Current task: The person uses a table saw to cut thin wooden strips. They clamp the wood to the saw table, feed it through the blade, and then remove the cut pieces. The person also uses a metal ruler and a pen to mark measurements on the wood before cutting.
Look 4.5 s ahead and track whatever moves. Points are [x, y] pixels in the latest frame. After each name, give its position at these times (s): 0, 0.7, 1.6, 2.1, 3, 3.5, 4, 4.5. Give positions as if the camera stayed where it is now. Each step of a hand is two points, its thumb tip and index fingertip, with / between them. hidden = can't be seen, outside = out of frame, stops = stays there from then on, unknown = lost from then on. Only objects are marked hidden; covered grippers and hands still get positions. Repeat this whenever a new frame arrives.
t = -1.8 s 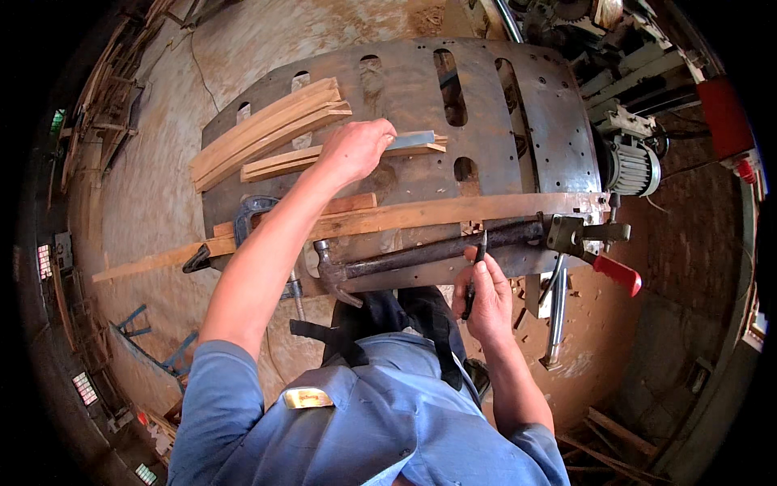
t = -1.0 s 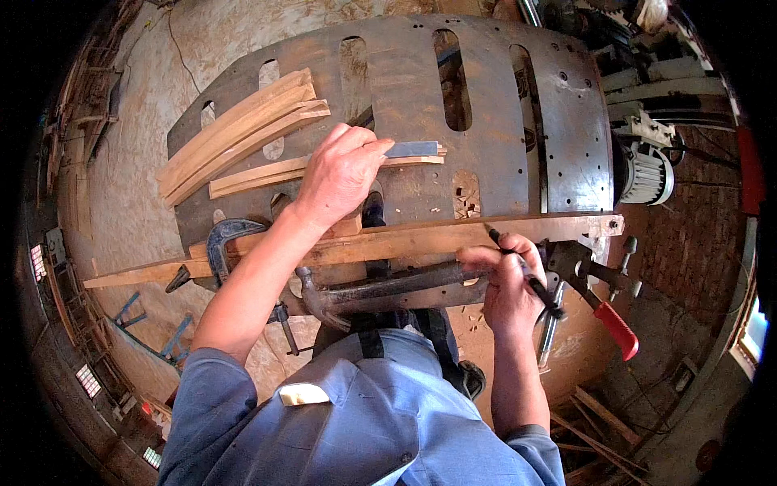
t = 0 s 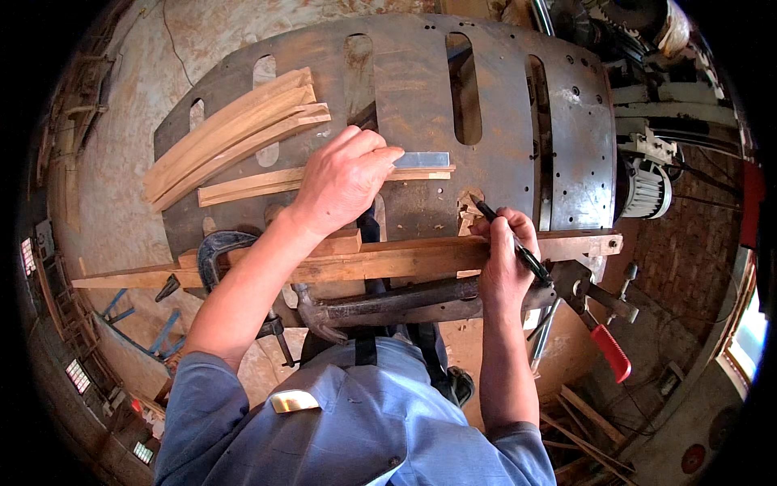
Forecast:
metal ruler: [408, 159] [409, 161] [411, 162] [411, 162] [410, 162] [283, 247] [305, 360] [254, 422]
black pen: [512, 242] [498, 216] [493, 212] [489, 214] [488, 219] [390, 314] [345, 382] [270, 425]
left hand: [388, 169]/[399, 154] [388, 169]/[399, 154] [387, 170]/[398, 154] [384, 171]/[395, 155] [385, 169]/[396, 155] [296, 272]/[294, 261] [327, 416]/[322, 397] outside/[325, 484]
right hand: [498, 219]/[498, 211] [468, 190]/[472, 181] [466, 187]/[467, 180] [456, 188]/[465, 180] [458, 191]/[466, 184] [360, 313]/[358, 300] [326, 376]/[335, 378] [274, 425]/[281, 423]

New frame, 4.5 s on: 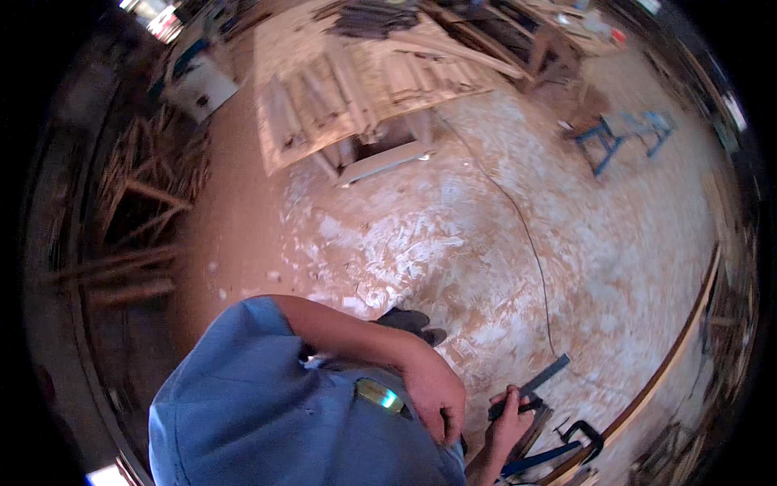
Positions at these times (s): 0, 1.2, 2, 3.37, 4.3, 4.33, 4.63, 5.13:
metal ruler: [540, 378] [443, 212] [472, 189] [500, 245] [518, 313] [519, 314] [517, 310] [472, 283]
black pen: [520, 408] [441, 245] [483, 236] [511, 285] [519, 352] [520, 354] [520, 350] [475, 317]
brown wooden piece with pointed end: [280, 115] [271, 107] [413, 142] [478, 187] [522, 282] [523, 284] [506, 253] [316, 136]
left hand: [432, 442]/[445, 443] [290, 111]/[297, 104] [414, 170]/[432, 141] [452, 205]/[482, 177] [484, 270]/[523, 250] [484, 271]/[523, 251] [474, 270]/[510, 248] [330, 167]/[349, 158]
right hand: [514, 388]/[506, 393] [431, 229]/[423, 235] [465, 223]/[467, 213] [496, 269]/[494, 260] [510, 336]/[509, 323] [511, 337]/[508, 325] [507, 336]/[507, 326] [466, 300]/[463, 299]

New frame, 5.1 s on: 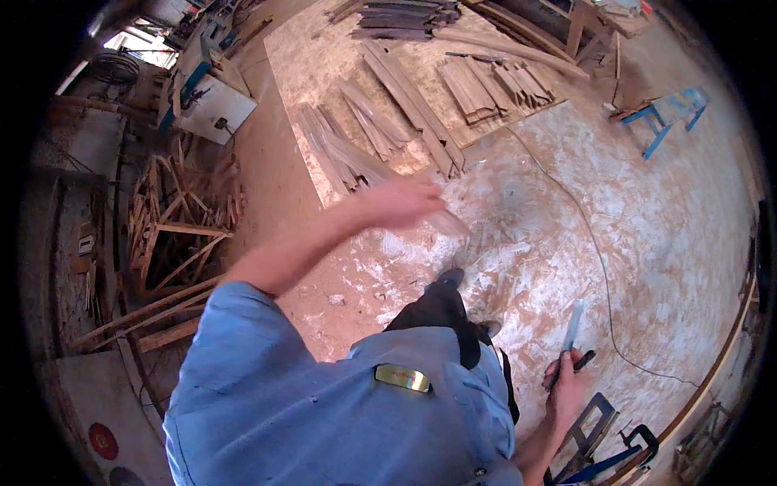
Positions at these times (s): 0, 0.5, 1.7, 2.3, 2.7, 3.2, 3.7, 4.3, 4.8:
metal ruler: [571, 334] [553, 288] hidden outside outside outside outside stops
black pen: [573, 367] [561, 324] hidden outside outside outside outside outside outside
brown wooden piece with pointed end: [407, 197] [341, 142] hidden hidden hidden hidden hidden hidden hidden
left hand: [415, 219]/[437, 207] [337, 167]/[360, 153] outside outside outside outside outside outside outside
right hand: [566, 352]/[561, 348] [540, 313]/[538, 310] outside outside outside outside outside outside outside

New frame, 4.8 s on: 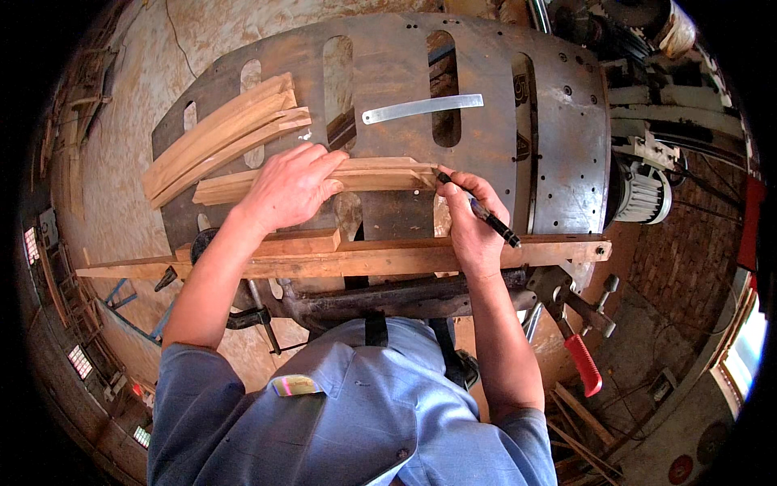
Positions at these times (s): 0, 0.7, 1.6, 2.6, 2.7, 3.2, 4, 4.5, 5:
black pen: [478, 209] [478, 207] [378, 59] stops
light wooden strip with notched end: [322, 179] [322, 177] [319, 174] [503, 206] [519, 219] [539, 229] [547, 234] stops
left hand: [336, 187]/[341, 158] [334, 188]/[339, 158] [330, 192]/[335, 156] [495, 229]/[497, 194] [512, 238]/[513, 206] [513, 228]/[525, 207] [513, 248]/[514, 236] [524, 248]/[535, 224] [525, 250]/[535, 222]
right hand: [448, 186]/[447, 180] [444, 185]/[447, 176] [414, 68]/[421, 62] [442, 278]/[464, 250] [456, 304]/[478, 281] [516, 277]/[533, 268] [520, 238]/[532, 225] [519, 237]/[530, 222] [518, 233]/[524, 222]

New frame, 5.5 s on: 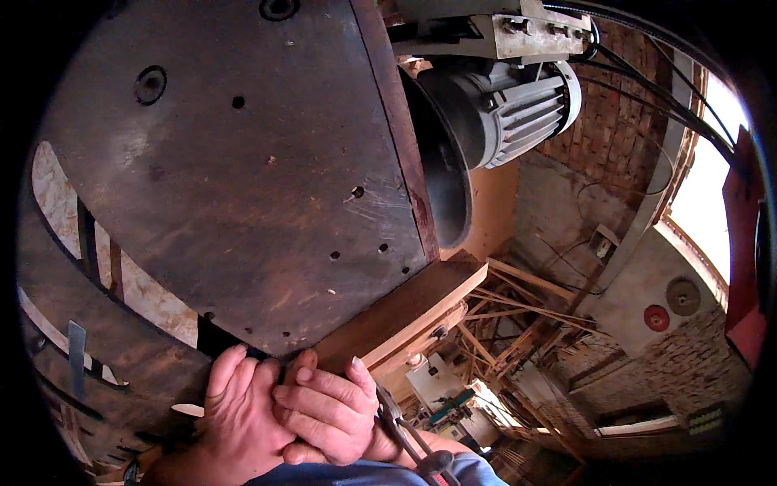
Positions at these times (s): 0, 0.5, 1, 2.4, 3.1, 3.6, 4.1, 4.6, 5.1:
light wooden strip with notched end: [358, 343] [361, 343] [360, 342] [359, 339] [357, 336] [366, 347] [347, 339] [329, 367] [305, 465]
left hand: [316, 423]/[305, 356] [316, 424]/[303, 358] [314, 420]/[304, 356] [313, 414]/[306, 352] [310, 412]/[307, 351] [311, 426]/[301, 360] [300, 404]/[293, 373] [291, 365]/[275, 352] [154, 476]/[130, 472]
right hand: [281, 450]/[283, 406] [280, 456]/[283, 407] [279, 455]/[282, 407] [274, 451]/[279, 405] [273, 446]/[282, 404] [274, 452]/[280, 409] [271, 439]/[278, 394] [272, 393]/[277, 368] [279, 439]/[287, 442]

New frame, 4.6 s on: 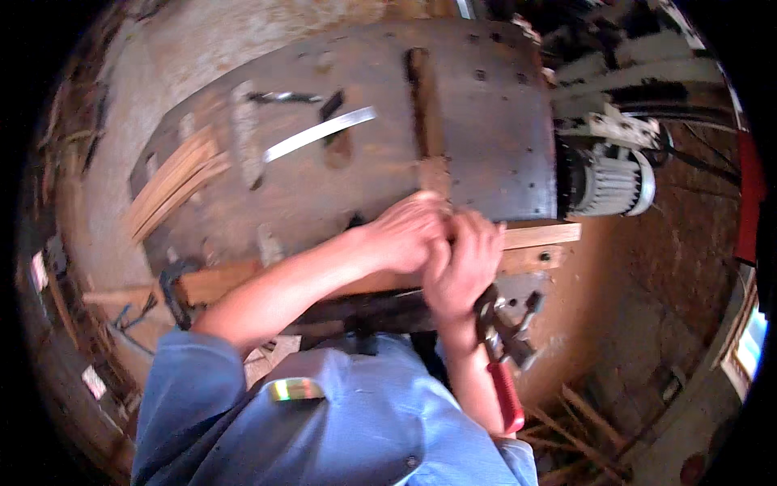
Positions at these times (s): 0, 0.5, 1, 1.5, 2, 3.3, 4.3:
light wooden strip with notched end: [480, 237] [440, 258] [428, 262] stops
claw hammer with long dark handle: [376, 310] [376, 310] [376, 310] [338, 317] [277, 259] [278, 173] [278, 173]
large blue-grey C-clamp: [174, 289] [174, 289] [174, 289] [193, 287] [194, 290] [195, 287] [188, 289]
left hand: [440, 253]/[435, 241] [207, 287]/[191, 264] [189, 299]/[167, 278] [205, 302]/[182, 278] [206, 307]/[181, 284] [202, 300]/[213, 297] [197, 302]/[206, 299]
right hand: [436, 234]/[455, 215] [416, 264]/[437, 245] [301, 361]/[300, 345] [310, 320]/[311, 309] [241, 270]/[240, 248] [266, 353]/[262, 348] [235, 327]/[233, 332]

